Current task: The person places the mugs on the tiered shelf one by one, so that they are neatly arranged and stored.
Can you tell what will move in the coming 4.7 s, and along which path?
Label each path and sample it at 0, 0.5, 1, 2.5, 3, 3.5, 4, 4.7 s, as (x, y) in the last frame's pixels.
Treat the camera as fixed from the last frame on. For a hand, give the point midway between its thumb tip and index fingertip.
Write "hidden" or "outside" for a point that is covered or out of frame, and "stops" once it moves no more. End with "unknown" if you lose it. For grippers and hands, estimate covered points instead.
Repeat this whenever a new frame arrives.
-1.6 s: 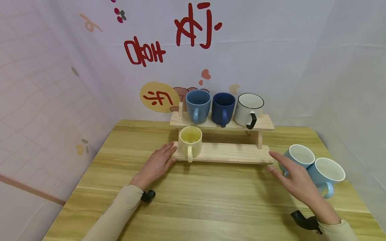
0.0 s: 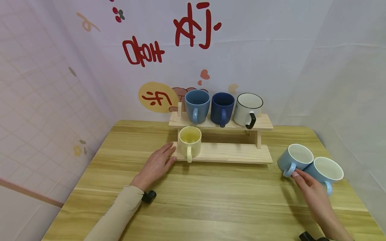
light blue mug with white interior: (296, 159) (295, 159) (295, 159) (281, 152) (263, 150) (243, 149) (230, 148) (218, 146)
right hand: (295, 173) (289, 166) (287, 166) (283, 171) (267, 170) (249, 168) (233, 165) (219, 160)

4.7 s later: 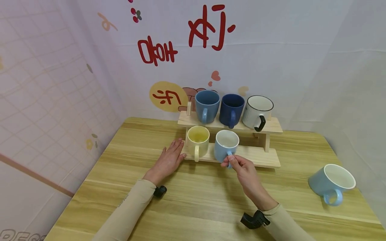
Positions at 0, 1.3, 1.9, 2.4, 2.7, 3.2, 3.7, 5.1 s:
right hand: (227, 160) (219, 155) (224, 155) (241, 160) (261, 163) (305, 168) (345, 179) (349, 200)

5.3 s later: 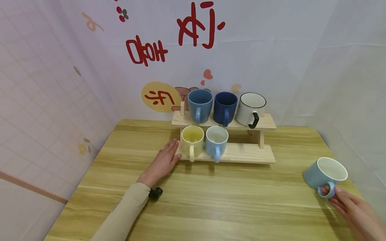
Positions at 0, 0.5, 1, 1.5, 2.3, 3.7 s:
light blue mug with round handle: (325, 175) (325, 175) (326, 173) (322, 164) (289, 156) hidden
right hand: (336, 192) (329, 189) (332, 188) (327, 182) (294, 176) unknown

